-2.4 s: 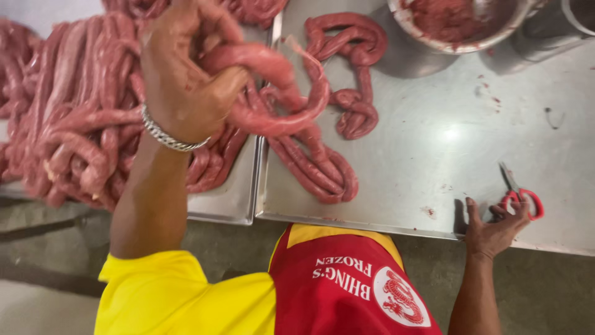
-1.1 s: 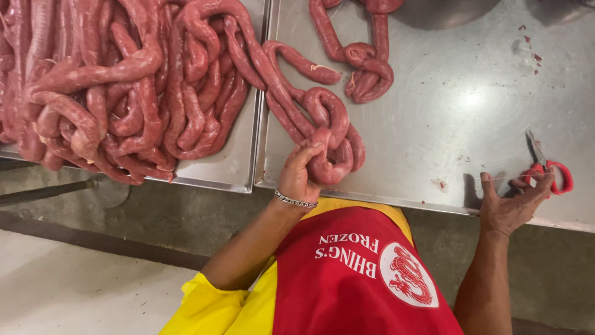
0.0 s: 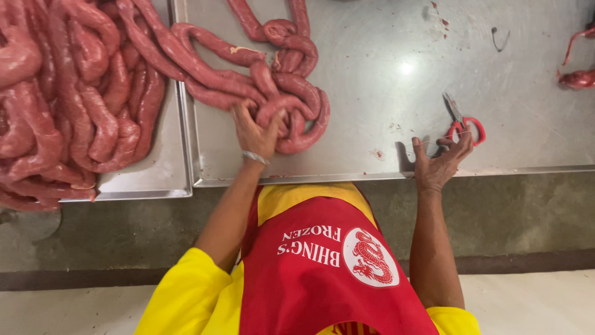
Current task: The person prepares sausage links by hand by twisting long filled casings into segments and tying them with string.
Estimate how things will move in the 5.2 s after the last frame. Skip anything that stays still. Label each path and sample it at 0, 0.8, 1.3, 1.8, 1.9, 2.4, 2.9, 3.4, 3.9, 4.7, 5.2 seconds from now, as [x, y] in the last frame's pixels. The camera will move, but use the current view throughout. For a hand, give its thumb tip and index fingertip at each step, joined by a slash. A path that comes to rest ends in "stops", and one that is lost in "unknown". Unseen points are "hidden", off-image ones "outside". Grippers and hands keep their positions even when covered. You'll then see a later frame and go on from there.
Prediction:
long filled sausage casing: [271, 98] [263, 91] [259, 85] [252, 72] [256, 69] [254, 78] [247, 88] [253, 95] [251, 98] [258, 90] [268, 91]
red-handled scissors: [462, 124] [462, 124] [462, 124] [463, 129] [463, 130] [465, 136] [461, 144] stops
left hand: [283, 113]/[253, 104] [297, 146]/[288, 132] [307, 153]/[295, 152] [307, 143]/[290, 141] [308, 144]/[291, 141] [326, 147]/[316, 135] [342, 198]/[322, 181] [317, 176]/[315, 172] [331, 180]/[336, 166] [348, 190]/[339, 166] [372, 200]/[378, 184]
right hand: [413, 141]/[467, 129] [371, 157]/[416, 120] [410, 66]/[460, 44] outside outside [442, 128]/[460, 110] [421, 162]/[459, 146] [378, 184]/[398, 147] [353, 187]/[352, 162] [370, 182]/[367, 177] [394, 192]/[393, 187]

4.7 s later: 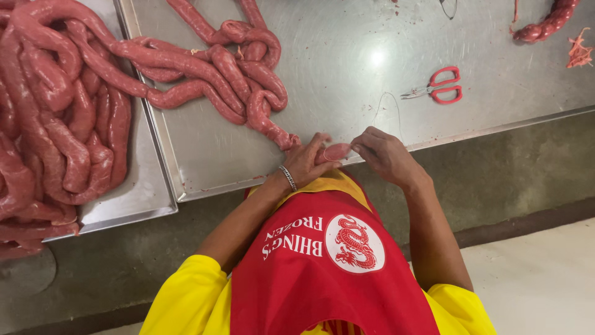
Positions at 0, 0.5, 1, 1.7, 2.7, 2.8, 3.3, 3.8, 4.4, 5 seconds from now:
long filled sausage casing: [231, 79] [239, 77] [211, 86] [209, 90] [227, 81] [224, 81] [225, 86] [209, 84] [216, 84] [206, 90]
thin piece of string: [388, 110] [388, 110] [388, 110] [389, 142] [396, 158] [406, 160] [394, 157] [381, 155] [369, 155] [358, 159]
left hand: [339, 165]/[327, 143] [365, 169]/[368, 152] [346, 163]/[342, 158] [341, 149]/[344, 152] [343, 134]/[343, 151] [339, 131]/[342, 147] [339, 136]/[341, 151] [302, 126]/[307, 141] [333, 133]/[336, 144] [346, 147]/[351, 141]
right hand: [357, 149]/[354, 145] [384, 154]/[381, 150] [370, 153]/[367, 149] [362, 155]/[361, 131] [428, 167]/[431, 187] [450, 176]/[446, 190] [336, 177]/[336, 158] [426, 166]/[412, 168] [365, 176]/[367, 183] [358, 176]/[358, 164]

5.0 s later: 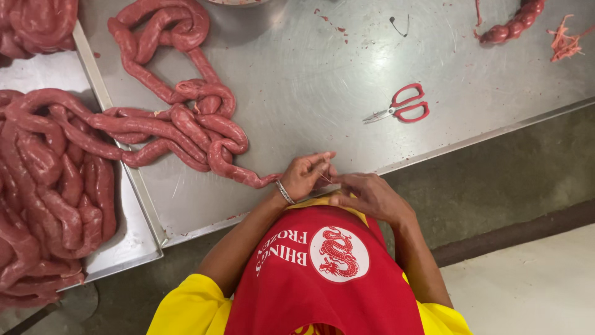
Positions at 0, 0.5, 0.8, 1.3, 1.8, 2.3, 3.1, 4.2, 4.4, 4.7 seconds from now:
thin piece of string: [327, 179] [342, 179] [357, 172] [329, 180] [339, 180] [341, 181] [343, 181] [342, 150] [342, 144] hidden
left hand: [328, 164]/[335, 157] [329, 175]/[337, 175] [317, 160]/[322, 166] [324, 165]/[330, 163] [320, 164]/[325, 169] [348, 172]/[348, 154] [320, 160]/[326, 163] [289, 186]/[282, 171] [290, 183]/[283, 175] [271, 192]/[254, 181]
right hand: [336, 193]/[338, 181] [352, 184]/[348, 184] [395, 178]/[393, 182] [328, 199]/[323, 180] [356, 200]/[355, 198] [350, 168]/[347, 168] [367, 217]/[370, 214] [324, 182]/[326, 158] [290, 185]/[277, 167] [315, 163]/[318, 161]

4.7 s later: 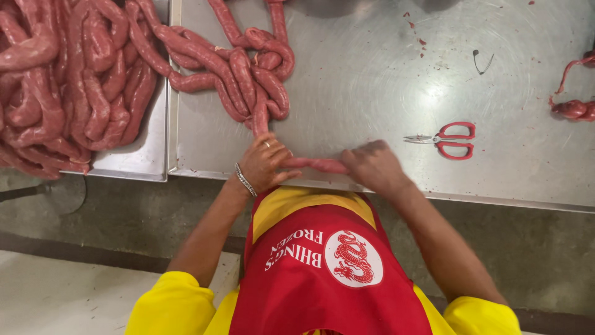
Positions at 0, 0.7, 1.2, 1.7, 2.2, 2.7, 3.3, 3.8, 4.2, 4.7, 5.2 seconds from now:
long filled sausage casing: [242, 88] [249, 89] [299, 85] [322, 107] [315, 131] [310, 125] [301, 128] [290, 131] [276, 127] [290, 116] [288, 116]
left hand: [298, 174]/[287, 157] [293, 162]/[292, 139] [296, 60]/[309, 66] [330, 128]/[334, 145] [280, 149]/[294, 175] [272, 139]/[285, 164] [248, 132]/[260, 159] [236, 140]/[244, 160] [294, 167]/[269, 170] [348, 179]/[347, 145] [311, 195]/[289, 181]
right hand: [348, 164]/[353, 163] [293, 166]/[298, 143] [361, 187]/[367, 185] [355, 190]/[368, 151] [302, 191]/[312, 179] [338, 182]/[345, 170] [357, 161]/[368, 163] [366, 169]/[373, 162] [357, 159]/[363, 153] [380, 163]/[392, 146] [357, 170]/[373, 166]

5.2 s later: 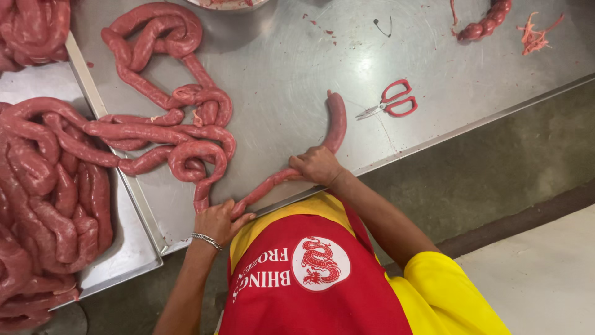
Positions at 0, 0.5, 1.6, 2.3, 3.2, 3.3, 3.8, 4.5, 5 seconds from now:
long filled sausage casing: [200, 156] [209, 155] [203, 157] [183, 158] [182, 159] [180, 160] [182, 161] [182, 157] [205, 155]
red-handled scissors: [389, 103] [389, 103] [386, 103] [395, 93] stops
left hand: [255, 215]/[232, 211] [263, 203]/[252, 208] [269, 198]/[252, 175] [276, 184]/[268, 170] [286, 147]/[274, 140] [287, 147]/[274, 140] [286, 145]/[269, 133] [270, 163]/[243, 133] [191, 207]/[175, 203]
right hand: [287, 174]/[300, 163] [261, 218]/[253, 195] [375, 110]/[374, 89] [281, 183]/[293, 158] outside outside outside [268, 176]/[255, 157] [251, 183]/[238, 153]

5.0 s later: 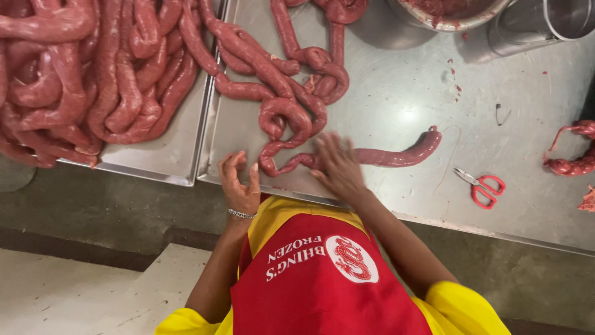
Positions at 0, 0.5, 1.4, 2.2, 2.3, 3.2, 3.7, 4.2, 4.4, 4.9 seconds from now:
long filled sausage casing: [286, 119] [275, 115] [287, 124] [313, 149] [310, 141] [317, 139] [337, 131] [348, 123] [342, 122] [335, 124]
left hand: [256, 165]/[244, 152] [240, 158]/[238, 152] [277, 118]/[264, 102] [376, 182]/[379, 170] [369, 185]/[370, 164] [252, 54]/[244, 59] [337, 109]/[326, 80] [350, 154]/[326, 114] [350, 150]/[330, 115] [338, 139]/[320, 100]
right hand: [311, 172]/[320, 139] [261, 130]/[254, 102] [293, 146]/[288, 130] [345, 141]/[351, 86] [327, 165]/[320, 108] [378, 178]/[356, 148] [399, 177]/[400, 150] outside/[592, 11] outside outside/[580, 23]

